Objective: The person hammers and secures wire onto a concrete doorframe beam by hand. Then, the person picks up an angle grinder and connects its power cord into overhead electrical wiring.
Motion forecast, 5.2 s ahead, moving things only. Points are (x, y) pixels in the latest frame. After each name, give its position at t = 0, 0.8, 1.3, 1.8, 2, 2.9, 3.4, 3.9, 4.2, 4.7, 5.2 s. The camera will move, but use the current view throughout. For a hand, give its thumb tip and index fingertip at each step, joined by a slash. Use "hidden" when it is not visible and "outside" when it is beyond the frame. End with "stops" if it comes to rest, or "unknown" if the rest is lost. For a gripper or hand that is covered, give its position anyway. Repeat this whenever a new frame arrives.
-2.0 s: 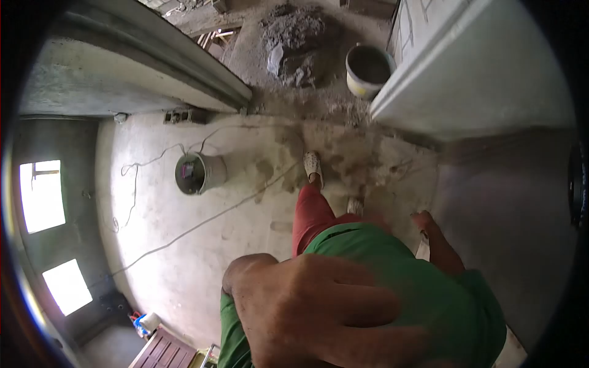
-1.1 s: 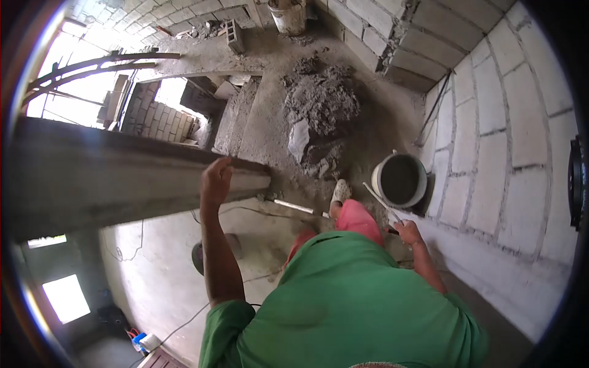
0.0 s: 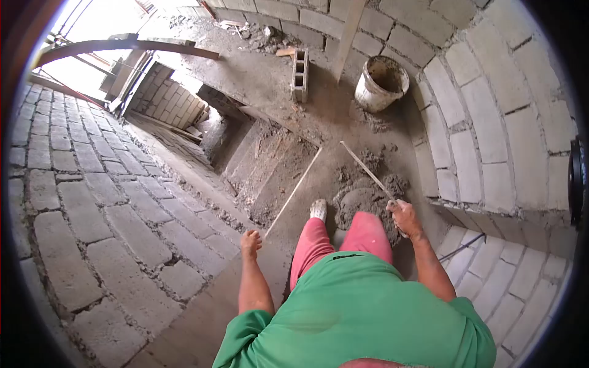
bent metal rod with hooked end: (372, 176) (342, 28) (286, 3) (278, 24) (275, 22) (274, 19) (268, 20) (283, 10) (310, 2) (328, 30) (350, 72)
short straight steel rod: hidden (239, 30) (239, 30) (239, 30) (239, 30) (239, 34) (238, 23) outside outside outside outside
left hand: (258, 233)/(258, 231) (268, 70)/(266, 74) (242, 33)/(242, 37) (240, 34)/(240, 36) (244, 36)/(244, 36) (242, 34)/(240, 36) (242, 25)/(242, 27) outside outside outside outside
right hand: (391, 204)/(390, 213) (353, 31)/(354, 34) (295, 2)/(294, 3) (280, 23)/(281, 23) (277, 21)/(277, 21) (276, 17)/(276, 18) (269, 18)/(270, 20) (287, 8)/(289, 10) (314, 1)/(317, 4) (320, 31)/(323, 38) (345, 68)/(341, 76)

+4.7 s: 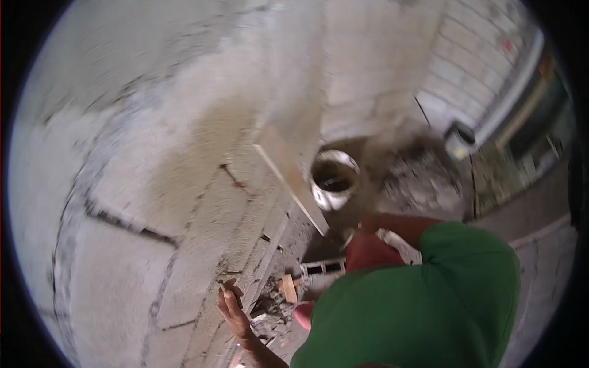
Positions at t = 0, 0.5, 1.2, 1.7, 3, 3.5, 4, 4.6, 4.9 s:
bent metal rod with hooked end: (357, 225) (393, 221) (435, 251) (437, 240) (491, 200) (499, 187) (511, 193) (524, 205) (530, 197)
short straight steel rod: (230, 293) (336, 160) hidden hidden (476, 136) (502, 130) (514, 126) (520, 139) (522, 149)
left hand: (230, 291)/(236, 283) (348, 140)/(347, 144) (330, 101)/(322, 104) (398, 127)/(393, 130) (478, 137)/(476, 138) (504, 131)/(502, 131) (518, 130)/(516, 131) (521, 140)/(520, 140) (524, 149)/(522, 149)
right hand: (361, 236)/(363, 233) (408, 201)/(411, 204) (451, 221)/(453, 231) (459, 209)/(456, 219) (518, 178)/(515, 179) (519, 165)/(518, 167) (528, 171)/(526, 171) (537, 186)/(537, 189) (542, 180)/(542, 181)

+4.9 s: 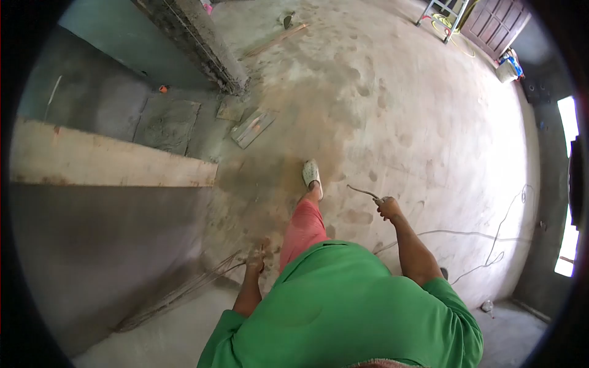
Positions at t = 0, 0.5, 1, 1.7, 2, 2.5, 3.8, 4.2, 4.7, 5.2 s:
bent metal rod with hooked end: (371, 194) (318, 94) (238, 136) stops
short straight steel rod: (262, 253) (238, 157) (281, 126) (253, 28) (243, 13) (253, 11) (304, 2) (333, 15) (322, 24) (281, 57)
claw hammer: hidden hidden hidden hidden outside outside outside outside (262, 1) (253, 15)
left hand: (263, 252)/(260, 254) (238, 138)/(238, 150) (273, 111)/(277, 118) (254, 25)/(256, 28) (244, 11)/(246, 14) (250, 11)/(255, 11) (300, 1)/(305, 1) (330, 14)/(333, 17) (303, 27)/(310, 30) (261, 53)/(268, 61)
right hand: (376, 201)/(378, 207) (318, 95)/(322, 101) (329, 38)/(329, 41) outside outside outside outside outside outside (262, 9)/(262, 7)

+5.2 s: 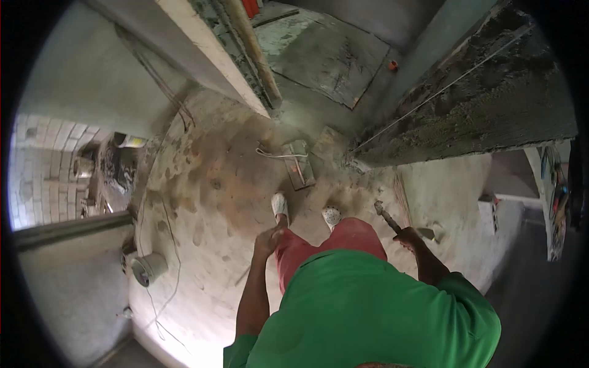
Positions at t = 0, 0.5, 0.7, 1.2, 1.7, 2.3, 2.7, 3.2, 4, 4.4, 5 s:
short straight steel rod: (261, 251) (267, 125) (270, 108) (276, 72) (267, 71) (268, 73) (268, 75) (268, 74) (262, 68) (258, 84) (285, 62)
claw hammer: (394, 225) (355, 257) (345, 253) (322, 243) (302, 221) (299, 167) (299, 122) (286, 111) (296, 160) (298, 166) (302, 169)
left hand: (281, 232)/(278, 232) (290, 137)/(296, 130) (298, 111)/(307, 105) (284, 81)/(292, 79) (275, 79)/(280, 79) (261, 67)/(264, 65) (259, 69)/(259, 65) (257, 66)/(256, 66) (266, 71)/(266, 71) (264, 97)/(264, 98) (281, 62)/(286, 62)
right hand: (395, 241)/(400, 242) (348, 271)/(351, 276) (338, 267)/(342, 271) (312, 252)/(315, 257) (294, 235)/(298, 239) (296, 177)/(293, 183) (300, 126)/(294, 130) (286, 116)/(277, 121) (299, 164)/(293, 169) (303, 171)/(295, 176) (305, 175)/(298, 180)

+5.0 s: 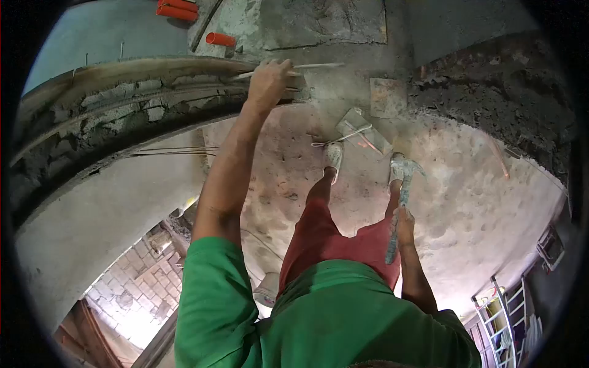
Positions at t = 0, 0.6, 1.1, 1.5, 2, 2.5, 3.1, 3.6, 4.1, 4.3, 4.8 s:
short straight steel rod: (289, 68) (282, 73) (283, 75) (282, 77) (280, 82) stops
claw hammer: (400, 207) (402, 174) (352, 131) (349, 129) (377, 145) (371, 133) (348, 132) (347, 133) (356, 134) (399, 134) (385, 139)
left hand: (284, 73)/(289, 66) (269, 81)/(273, 72) (269, 84)/(273, 74) (270, 84)/(272, 76) (309, 83)/(301, 77) (304, 81)/(296, 79) stops
right hand: (404, 204)/(397, 212) (401, 172)/(396, 178) (360, 122)/(354, 133) (365, 119)/(357, 130) (381, 137)/(374, 149) (370, 129)/(362, 140) (377, 133)/(364, 139) (365, 131)/(356, 142) (361, 128)/(355, 142) (390, 128)/(378, 136) (380, 128)/(367, 138)

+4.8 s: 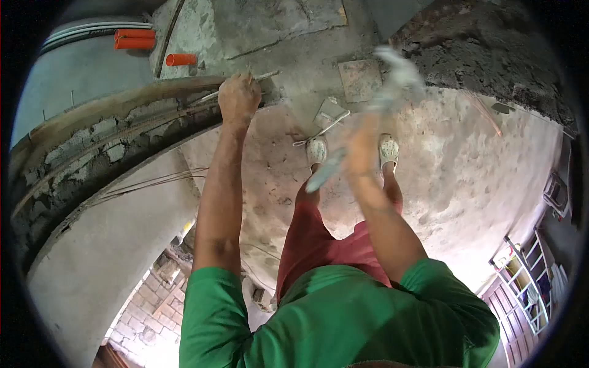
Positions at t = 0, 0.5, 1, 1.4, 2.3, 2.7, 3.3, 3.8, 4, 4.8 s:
bent metal rod with hooked end: (323, 132) (323, 132) (323, 132) (323, 132) (323, 132) (323, 132) (323, 132) (323, 132) (323, 132) (341, 140)
claw hammer: (365, 122) (321, 126) (386, 177) (397, 178) (412, 140) stops
left hand: (254, 81)/(250, 77) (252, 82)/(250, 73) (251, 85)/(247, 79) (273, 155)/(265, 134) (289, 242)/(283, 238) (296, 228)/(288, 219) (278, 245)/(277, 242) (343, 238)/(342, 234) (336, 183)/(337, 180) (351, 129)/(346, 121)
right hand: (351, 111)/(340, 126) (331, 116)/(326, 130) (380, 165)/(378, 174) (386, 173)/(389, 179) (436, 203)/(438, 202) (435, 227)/(434, 226) (411, 274)/(410, 271) (402, 280)/(410, 270) (398, 278)/(406, 269) (388, 263)/(393, 259)

